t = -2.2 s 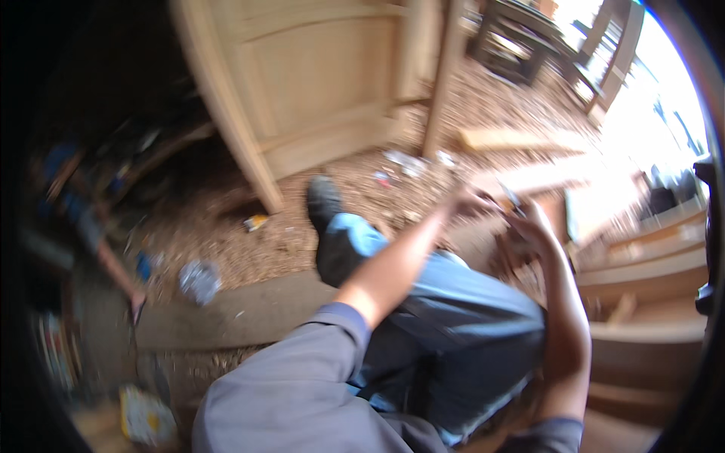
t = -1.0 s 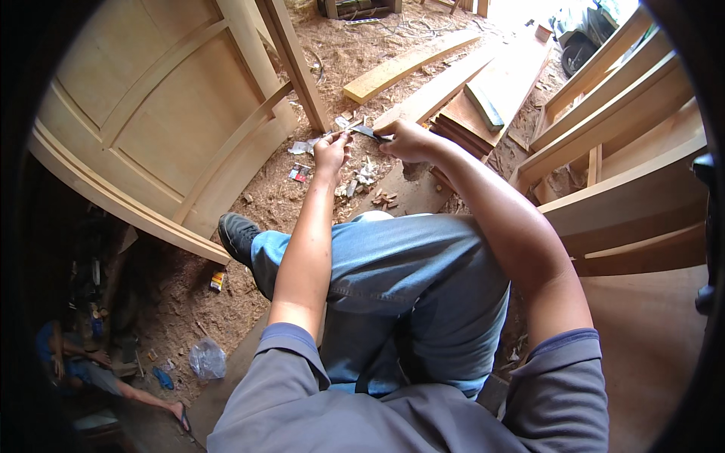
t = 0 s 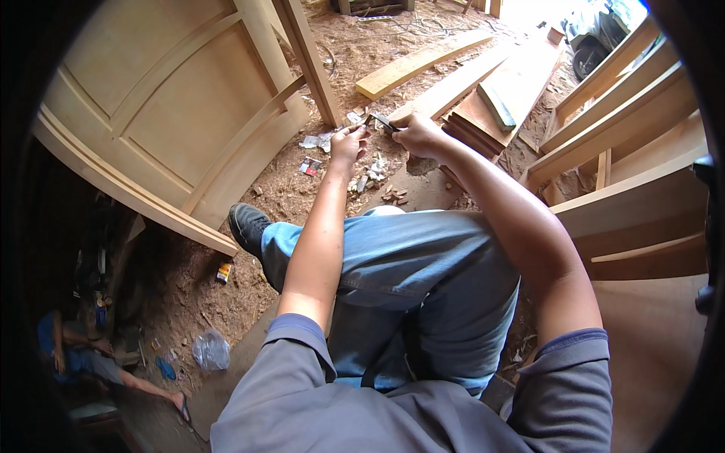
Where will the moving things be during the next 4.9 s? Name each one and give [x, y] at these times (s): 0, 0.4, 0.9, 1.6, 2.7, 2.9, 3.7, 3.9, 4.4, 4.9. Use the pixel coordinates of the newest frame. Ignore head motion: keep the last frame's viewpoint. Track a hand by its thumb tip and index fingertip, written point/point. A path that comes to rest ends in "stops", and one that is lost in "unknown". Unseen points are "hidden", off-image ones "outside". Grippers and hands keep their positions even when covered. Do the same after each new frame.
chisel with a wooden handle: [400, 134] [393, 134] [389, 132] [412, 110] [429, 203] [442, 239] [418, 227] [416, 225] [429, 217] [426, 208]
small wooden peg: [364, 123] [365, 124] [366, 118] [373, 132] [412, 190] [429, 232] [422, 217] [422, 219] hidden hidden
left hand: [365, 127]/[366, 128] [366, 126]/[368, 128] [370, 128]/[370, 128] [373, 136]/[374, 137] [291, 260]/[293, 244] [277, 304]/[258, 278] [291, 316]/[244, 295] [294, 320]/[247, 301] [289, 317]/[243, 301] [287, 321]/[242, 309]
right hand: [399, 136]/[393, 133] [391, 136]/[387, 132] [396, 120]/[395, 119] [410, 118]/[394, 109] [417, 191]/[423, 191] [435, 231]/[442, 232] [417, 236]/[415, 233] [417, 234]/[415, 232] [422, 226]/[425, 220] [418, 215]/[424, 212]

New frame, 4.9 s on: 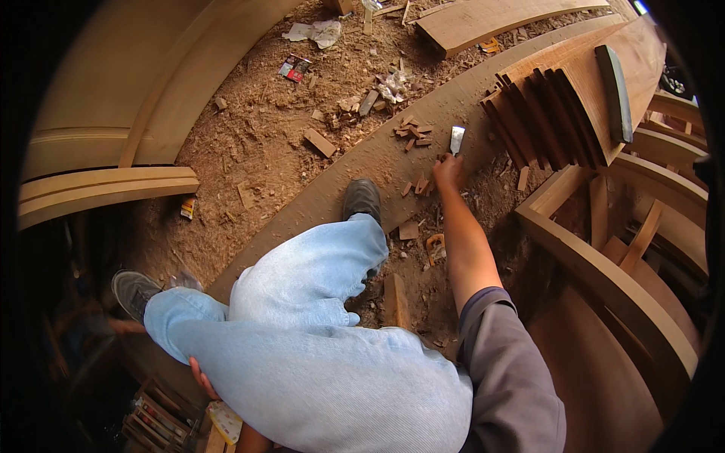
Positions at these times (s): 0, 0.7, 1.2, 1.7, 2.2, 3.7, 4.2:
chisel with a wooden handle: [452, 155] [454, 157] [445, 175] [448, 145] [442, 146] [494, 113] [465, 90]
small dark wooden peg: hidden hidden hidden hidden [426, 151] [452, 145] [412, 122]
left hand: [250, 381]/[197, 372] [253, 378]/[204, 373] [260, 381]/[211, 377] [257, 387]/[210, 378] [259, 381]/[212, 374] [448, 151]/[444, 137] [417, 141]/[408, 117]
right hand: [439, 162]/[447, 157] [441, 164]/[448, 160] [431, 182]/[437, 181] [435, 156]/[438, 144] [431, 156]/[433, 152] [461, 158]/[481, 133] [427, 135]/[451, 110]

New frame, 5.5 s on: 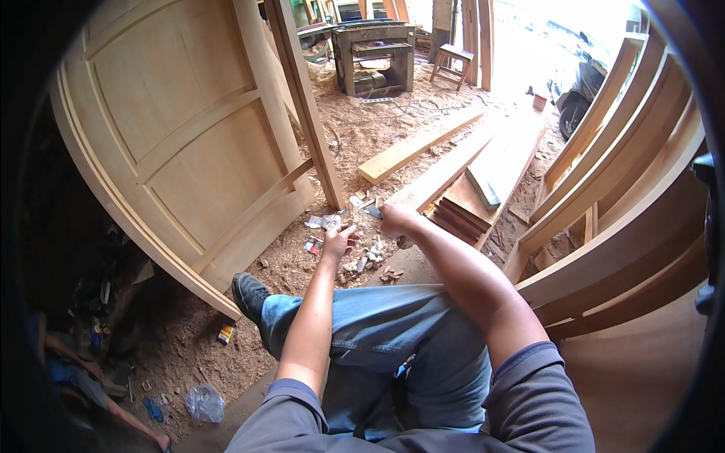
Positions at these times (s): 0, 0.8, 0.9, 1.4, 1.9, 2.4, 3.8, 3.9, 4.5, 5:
chisel with a wooden handle: [387, 220] [375, 217] [374, 219] [370, 223] [394, 167] [369, 224] [393, 183] [377, 211] [391, 166] [360, 227]
small dark wooden peg: [347, 225] [339, 218] [338, 218] [334, 220] [342, 220] [329, 219] [336, 226] [330, 222] [353, 225] [327, 224]
left hand: [355, 226]/[354, 227] [347, 219]/[345, 216] [344, 218]/[343, 216] [341, 218]/[342, 216] [347, 223]/[349, 222] [332, 220]/[335, 218] [341, 229]/[344, 228] [332, 224]/[335, 223] [352, 231]/[354, 229] [332, 224]/[333, 223]
right hand: [390, 224]/[386, 221] [377, 221]/[359, 208] [375, 222]/[357, 213] [370, 227]/[353, 220] [387, 183]/[386, 169] [364, 225]/[348, 216] [383, 179]/[385, 169] [374, 213]/[363, 204] [385, 185]/[386, 181] [358, 228]/[344, 224]

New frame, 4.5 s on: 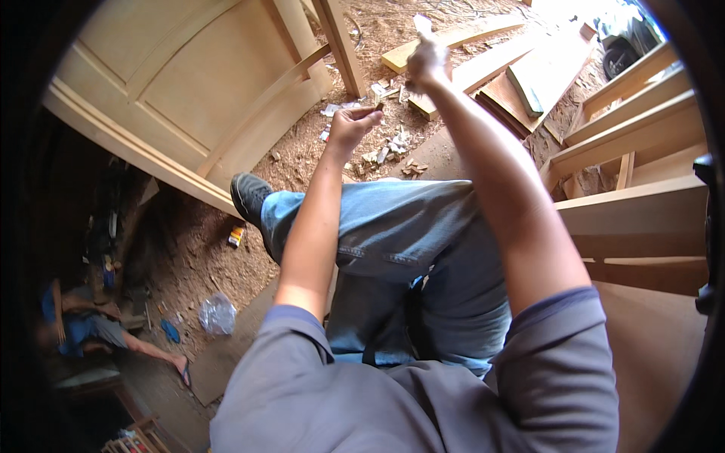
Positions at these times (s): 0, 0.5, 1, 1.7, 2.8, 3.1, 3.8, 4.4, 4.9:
chisel with a wooden handle: [424, 48] [383, 111] [411, 67] [378, 104] [417, 52] [392, 101] [411, 83] [376, 124] [378, 121]
small dark wooden peg: [375, 109] [345, 108] [351, 109] [341, 104] [362, 108] [347, 114] stops
left hand: [374, 115]/[376, 114] [350, 108]/[351, 108] [358, 111]/[358, 109] [351, 108]/[354, 106] [370, 119]/[369, 114] [353, 117]/[352, 116] [362, 119]/[360, 116] [349, 121]/[348, 120] [351, 115]/[351, 114]
right hand: [416, 67]/[416, 64] [382, 112]/[365, 107] [403, 67]/[402, 67] [381, 99]/[377, 96] [409, 64]/[413, 56] [386, 105]/[377, 98] [407, 83]/[402, 73] [380, 123]/[364, 121] [380, 122]/[365, 116]

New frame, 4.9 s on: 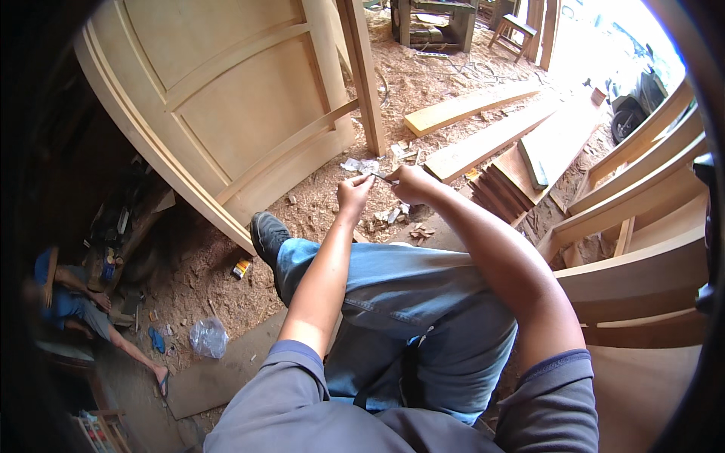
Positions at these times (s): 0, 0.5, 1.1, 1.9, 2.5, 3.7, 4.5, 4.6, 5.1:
chisel with a wooden handle: [397, 186] [399, 183] [402, 180] [401, 181] [396, 179] [416, 167] [444, 148] [427, 157] [388, 188]
right hand: [398, 187]/[385, 179] [396, 187]/[386, 178] [398, 184]/[386, 174] [399, 185]/[387, 175] [391, 183]/[380, 173] [407, 172]/[397, 161] [437, 149]/[432, 139] [422, 162]/[415, 153] [390, 190]/[381, 183]

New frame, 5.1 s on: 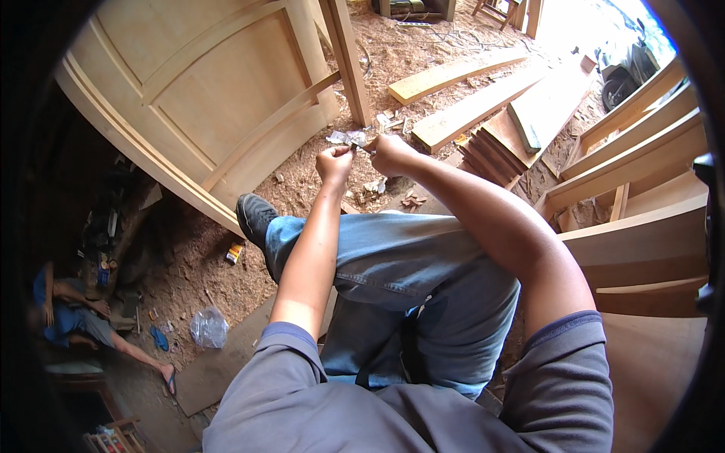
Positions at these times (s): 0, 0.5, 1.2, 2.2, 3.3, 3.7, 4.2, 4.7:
chisel with a wooden handle: [375, 156] [405, 132] [422, 111] [407, 137] [384, 154] [427, 100] [378, 151] [393, 112]
right hand: [377, 158]/[367, 151] [398, 133]/[395, 129] [415, 110]/[414, 109] [400, 137]/[394, 132] [386, 154]/[371, 152] [423, 113]/[418, 108] [378, 153]/[364, 149] [389, 123]/[390, 122]

